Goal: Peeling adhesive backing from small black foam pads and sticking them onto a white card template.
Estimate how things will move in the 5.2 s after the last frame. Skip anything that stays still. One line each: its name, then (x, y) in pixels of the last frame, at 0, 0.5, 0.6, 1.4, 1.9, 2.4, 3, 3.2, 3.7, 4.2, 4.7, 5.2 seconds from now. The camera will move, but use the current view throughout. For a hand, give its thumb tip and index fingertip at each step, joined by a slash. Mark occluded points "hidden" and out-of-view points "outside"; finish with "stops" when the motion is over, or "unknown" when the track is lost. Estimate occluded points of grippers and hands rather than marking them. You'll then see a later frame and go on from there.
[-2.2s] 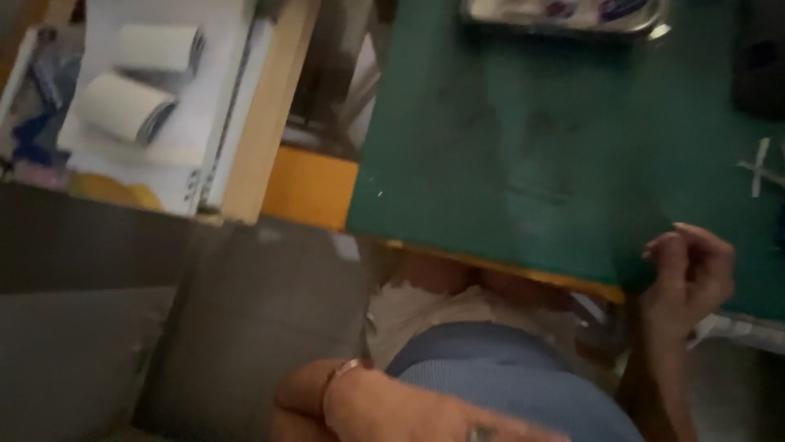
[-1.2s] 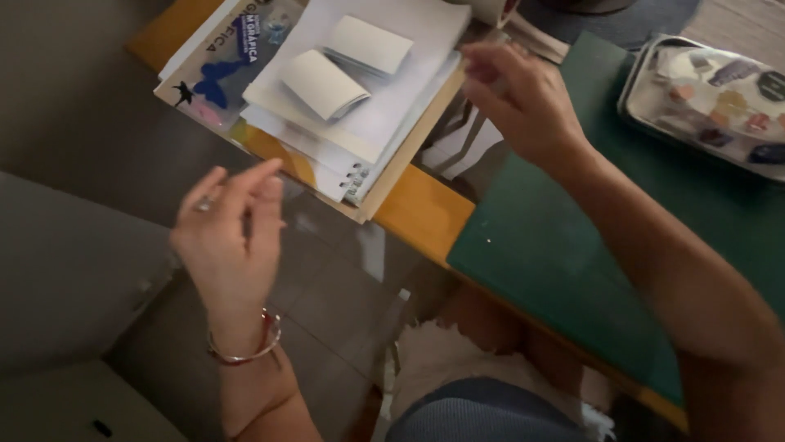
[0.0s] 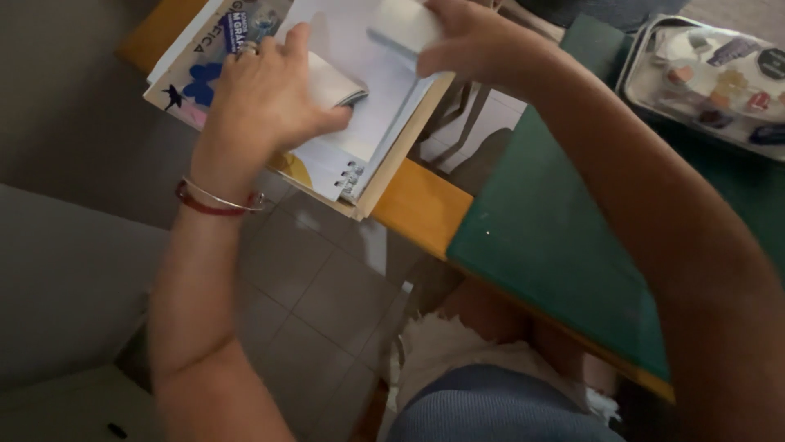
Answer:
stack of white paper sheets: (356, 68) (356, 68) (356, 68) (364, 50) (385, 59) (602, 137) outside (784, 273) outside stops
stack of black pads with white backing: (404, 27) outside (381, 16) (391, 32) (413, 54) (596, 145) (727, 309) (708, 297) (698, 313) (704, 317) (746, 304) (693, 235)
curled stack of white-backed pads: (332, 83) (354, 65) (359, 72) (358, 63) (378, 72) (675, 164) outside outside stops
left hand: (345, 118)/(301, 31) (387, 100)/(332, 23) (401, 117)/(345, 14) (369, 169)/(365, 89) (364, 166)/(361, 101) (516, 268)/(532, 202) (630, 305)/(660, 280) (617, 300)/(649, 271) (744, 268)/(757, 239) (709, 342)/outside (735, 315)/outside (723, 244)/(732, 246)
right hand: (423, 73)/(413, 30) (396, 47)/outside (382, 37)/(413, 14) outside/(433, 19) (455, 38)/(457, 38) (655, 158)/(656, 141) (766, 350)/(777, 345) (774, 366)/(774, 341) (705, 317)/(749, 279) (692, 308)/(732, 281) (729, 313)/(773, 289) (704, 244)/(748, 217)

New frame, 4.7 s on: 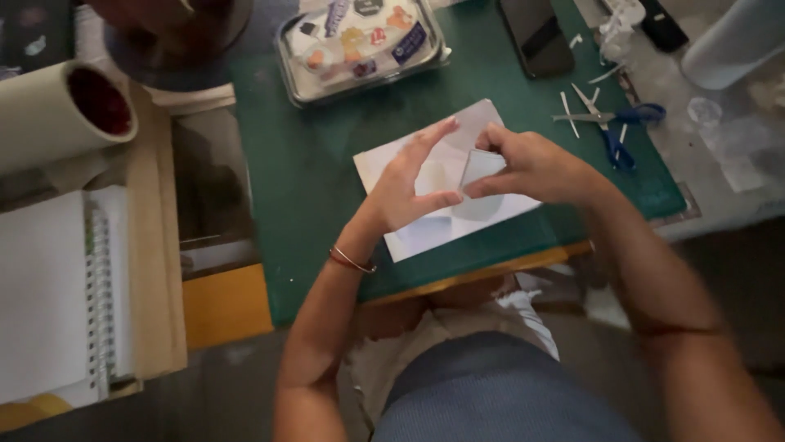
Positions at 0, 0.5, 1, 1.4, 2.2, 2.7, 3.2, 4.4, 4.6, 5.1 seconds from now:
stack of white paper sheets: (444, 182) (444, 182) (444, 182) (449, 180) (447, 157) (447, 156) (415, 166) stops
stack of black pads with white backing: (483, 178) (409, 166) (357, 134) (356, 137) (367, 136) (373, 138) (444, 141) (372, 98) (343, 110) (324, 109)
curled stack of white-backed pads: (429, 206) (429, 206) (416, 187) (415, 173) (422, 144) (390, 142) stops
left hand: (465, 203)/(451, 119) (419, 162)/(433, 154) (360, 119)/(365, 100) (363, 126)/(366, 103) (383, 127)/(383, 111) (391, 128)/(386, 116) (427, 145)/(451, 104) (381, 97)/(390, 77) (349, 101)/(356, 89) (326, 98)/(339, 94)
right hand: (468, 200)/(480, 159) (407, 173)/(408, 137) (422, 227)/(403, 149) (413, 211)/(401, 137) (434, 177)/(421, 115) (481, 111)/(500, 96) (482, 90)/(462, 109) (440, 123)/(427, 100) (515, 103)/(515, 69) (495, 107)/(494, 73)

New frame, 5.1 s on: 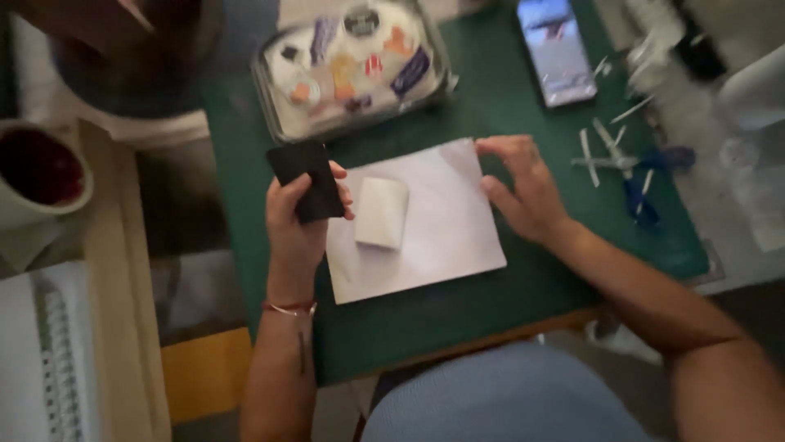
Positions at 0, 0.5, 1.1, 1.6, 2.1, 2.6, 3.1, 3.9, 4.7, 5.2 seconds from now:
stack of black pads with white backing: (307, 182) (374, 182) (402, 200) (375, 189) (389, 195) (369, 188) (379, 191) (378, 190) (377, 190) (391, 194)
black rectangular pad: hidden hidden (420, 194) (436, 196) (432, 204) stops
left hand: (307, 177)/(321, 170) (392, 173)/(383, 167) (414, 194)/(409, 182) (387, 188)/(383, 171) (409, 199)/(398, 176) (372, 186)/(372, 172) (392, 194)/(378, 170) (389, 186)/(379, 172) (384, 187)/(377, 170) (405, 193)/(401, 174)
right hand: (483, 180)/(481, 145) (433, 149)/(429, 137) (413, 182)/(423, 188) (442, 184)/(438, 173) (417, 183)/(426, 180) (439, 183)/(441, 170) (432, 166)/(432, 157) (430, 184)/(435, 160) (438, 180)/(440, 172) (426, 179)/(427, 176)

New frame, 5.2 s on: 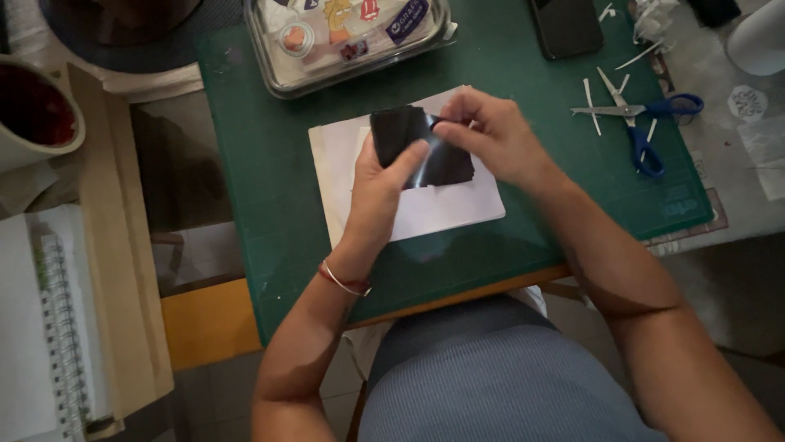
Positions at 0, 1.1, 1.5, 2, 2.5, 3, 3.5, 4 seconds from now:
stack of black pads with white backing: (401, 145) (398, 145) (380, 138) (391, 144) (403, 148) (376, 137) (397, 147) (381, 144)
left hand: (418, 145)/(413, 122) (421, 142)/(407, 126) (385, 125)/(389, 121) (399, 133)/(403, 127) (434, 149)/(417, 132) (379, 123)/(385, 117) (417, 143)/(403, 127) (398, 129)/(393, 124)
right hand: (441, 129)/(443, 125) (434, 126)/(434, 115) (448, 128)/(446, 117) (446, 129)/(452, 117) (428, 141)/(437, 139) (443, 134)/(442, 125) (436, 121)/(441, 119) (453, 109)/(462, 126)

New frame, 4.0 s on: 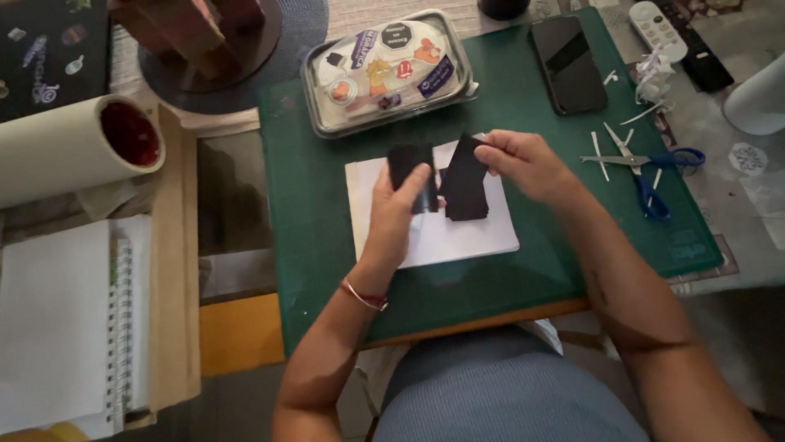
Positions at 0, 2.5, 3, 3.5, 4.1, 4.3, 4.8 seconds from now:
stack of black pads with white backing: (412, 178) (412, 181) (412, 182) (410, 186) (419, 179) (420, 179) (434, 186)
left hand: (427, 166)/(423, 163) (414, 167)/(420, 166) (413, 167)/(419, 166) (413, 171)/(418, 164) (426, 180)/(429, 166) (429, 178)/(428, 165) (444, 192)/(430, 173)
right hand: (475, 153)/(483, 168) outside unknown

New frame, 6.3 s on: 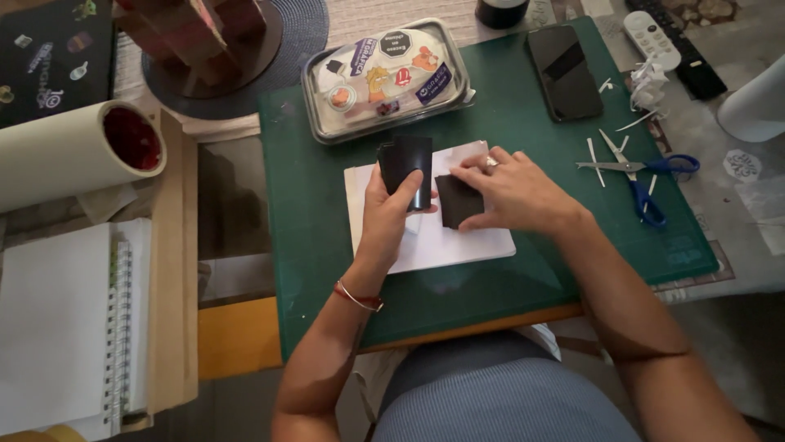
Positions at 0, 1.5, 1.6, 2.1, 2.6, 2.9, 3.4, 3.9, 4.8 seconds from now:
stack of black pads with white backing: (406, 173) (410, 174) (410, 174) (414, 178) (418, 179) (427, 185) (414, 183) (407, 179) (403, 177)
black rectangular pad: hidden hidden hidden hidden hidden (449, 176) (473, 159) (458, 208) (457, 214)
left hand: (418, 172)/(412, 159) (423, 172)/(418, 163) (424, 173)/(419, 163) (427, 175)/(424, 166) (427, 176)/(429, 170) (443, 186)/(434, 171) (432, 175)/(425, 171) (405, 165)/(415, 163) (404, 165)/(410, 160)
right hand: (458, 231)/(455, 171) (486, 164)/(475, 140) (486, 160)/(476, 138) (475, 165)/(470, 138) (479, 160)/(474, 131) (460, 165)/(463, 146) (485, 144)/(479, 136) (460, 194)/(468, 179) (452, 242)/(437, 187)

